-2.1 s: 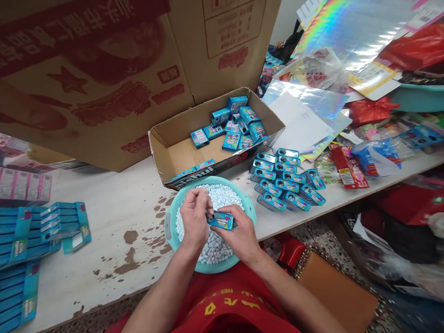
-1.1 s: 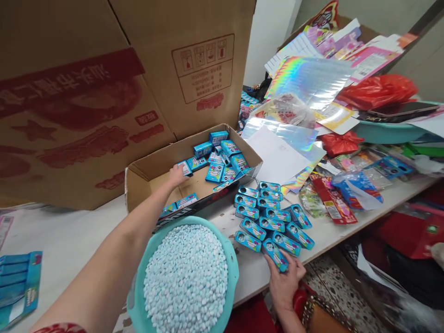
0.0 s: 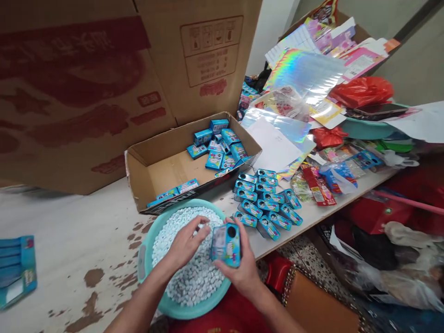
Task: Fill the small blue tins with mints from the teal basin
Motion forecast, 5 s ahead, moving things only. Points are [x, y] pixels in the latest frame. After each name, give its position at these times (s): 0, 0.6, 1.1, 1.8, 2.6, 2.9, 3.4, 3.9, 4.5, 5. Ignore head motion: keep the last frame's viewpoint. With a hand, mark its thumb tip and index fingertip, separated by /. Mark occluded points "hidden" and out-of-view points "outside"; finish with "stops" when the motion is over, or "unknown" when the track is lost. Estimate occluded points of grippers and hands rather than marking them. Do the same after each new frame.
small blue tin: [226, 244] [232, 258] [208, 251] [198, 253] [201, 255] [201, 253] [202, 251] [212, 255] [216, 247] [201, 256]
left hand: [210, 227]/[213, 224] [208, 227]/[206, 227] [184, 226]/[184, 228] [181, 222]/[180, 230] [188, 224]/[186, 227] [187, 223]/[185, 226] [187, 226]/[189, 230] [189, 221]/[190, 218] [198, 226]/[194, 230] [176, 227]/[177, 232]
right hand: [217, 257]/[235, 219] [234, 246]/[236, 236] [201, 257]/[209, 242] [191, 259]/[193, 243] [192, 260]/[195, 243] [190, 260]/[195, 242] [193, 258]/[198, 242] [205, 259]/[211, 241] [212, 251]/[217, 236] [195, 260]/[196, 246]

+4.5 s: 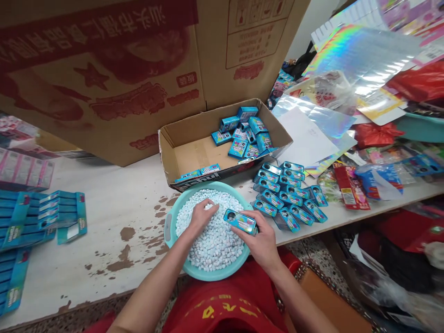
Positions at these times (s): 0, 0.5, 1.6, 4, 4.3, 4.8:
small blue tin: [240, 222] [226, 227] [223, 227] [272, 223] stops
small blue tin: [239, 148] [239, 148] [239, 148] hidden [270, 201] [254, 252]
left hand: [219, 204]/[215, 208] [207, 198]/[205, 203] [211, 193]/[211, 202] unknown
right hand: [235, 225]/[241, 214] [218, 231]/[220, 219] [216, 229]/[219, 218] [274, 233]/[298, 226] [279, 226]/[285, 203] [264, 244]/[261, 229]

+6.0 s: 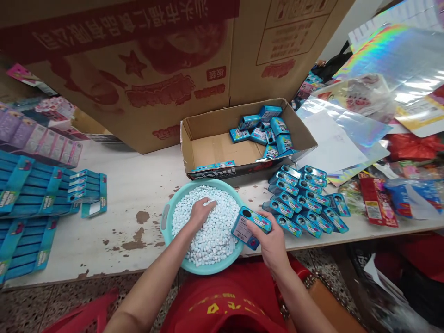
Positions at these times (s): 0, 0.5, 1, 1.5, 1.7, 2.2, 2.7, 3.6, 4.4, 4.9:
small blue tin: [250, 228] [223, 228] [219, 224] [221, 222] [222, 225] [224, 226] [224, 226] [239, 220] [219, 226] [219, 221]
left hand: [217, 201]/[213, 204] [204, 198]/[202, 202] [203, 193]/[202, 201] [206, 190]/[205, 196] [208, 191]/[207, 197] [211, 193]/[210, 198] [218, 197]/[217, 201] [213, 200]/[211, 205] [201, 195]/[202, 201] [206, 193]/[207, 201]
right hand: [248, 222]/[255, 215] [215, 231]/[220, 221] [211, 229]/[215, 217] [212, 226]/[217, 215] [212, 227]/[217, 215] [214, 227]/[219, 215] [216, 228]/[219, 217] [232, 224]/[238, 212] [211, 226]/[215, 216] [213, 224]/[217, 214]

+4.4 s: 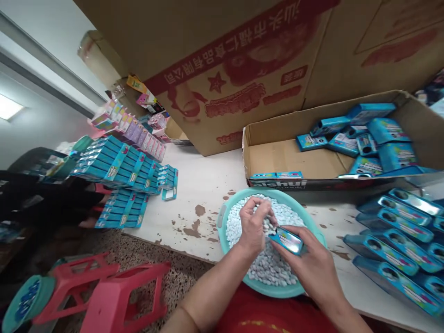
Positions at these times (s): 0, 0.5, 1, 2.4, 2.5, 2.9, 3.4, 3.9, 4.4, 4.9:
small blue tin: [286, 240] [287, 236] [295, 241] [293, 238] [301, 237] [327, 229] [354, 212] [346, 210] [349, 213] [349, 213]
small blue tin: hidden hidden hidden [354, 172] [354, 172] [354, 172] [354, 172] [360, 169] [330, 164] [312, 196]
left hand: [270, 200]/[269, 207] [275, 200]/[275, 208] [266, 197]/[266, 206] [262, 195]/[259, 201] [263, 199]/[260, 201] [284, 193]/[281, 194] [350, 159]/[346, 156] [357, 174]/[365, 171] [340, 171]/[343, 163] [312, 179]/[302, 181]
right hand: [276, 237]/[280, 227] [279, 236]/[284, 226] [287, 241]/[293, 231] [287, 240]/[292, 228] [294, 241]/[300, 227] [329, 234]/[334, 218] [352, 213]/[359, 202] [354, 215]/[356, 202] [367, 219]/[372, 211] [323, 223]/[361, 198]

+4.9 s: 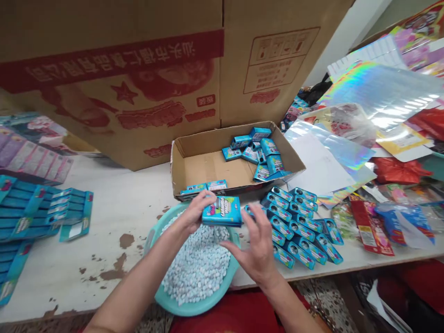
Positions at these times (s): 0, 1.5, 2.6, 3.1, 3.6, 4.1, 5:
small blue tin: [222, 211] [207, 257] [210, 249] [207, 251] [220, 250] [221, 244] [206, 251]
left hand: [220, 197]/[216, 198] [189, 226]/[188, 228] [190, 219]/[192, 225] [192, 224]/[196, 227] [200, 221]/[198, 218] [205, 224]/[202, 228] [182, 216]/[186, 228]
right hand: [229, 234]/[244, 211] [199, 261]/[204, 248] [199, 257]/[205, 242] [198, 256]/[203, 240] [213, 257]/[219, 243] [214, 250]/[221, 237] [196, 254]/[202, 242]

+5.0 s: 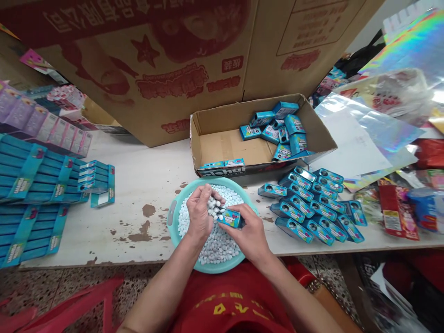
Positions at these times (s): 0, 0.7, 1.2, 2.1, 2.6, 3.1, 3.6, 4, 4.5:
small blue tin: [230, 218] [230, 219] [231, 215] [270, 201] [262, 198] [264, 199] stops
small blue tin: [234, 162] [234, 162] [234, 162] [234, 162] [244, 146] [250, 208] [300, 234] [275, 254] [242, 222]
left hand: [211, 184]/[213, 195] [216, 182]/[216, 194] [221, 182]/[218, 192] [243, 159]/[242, 152] [243, 155]/[242, 146] [245, 191]/[246, 193] [221, 199]/[212, 195] [220, 193]/[221, 197] [207, 187]/[210, 192]
right hand: [221, 220]/[227, 210] [223, 220]/[229, 209] [223, 221]/[230, 208] [273, 203]/[277, 199] [266, 199]/[267, 196] [255, 217]/[248, 206] [323, 218]/[286, 204] [293, 220]/[246, 222] [234, 221]/[241, 208]

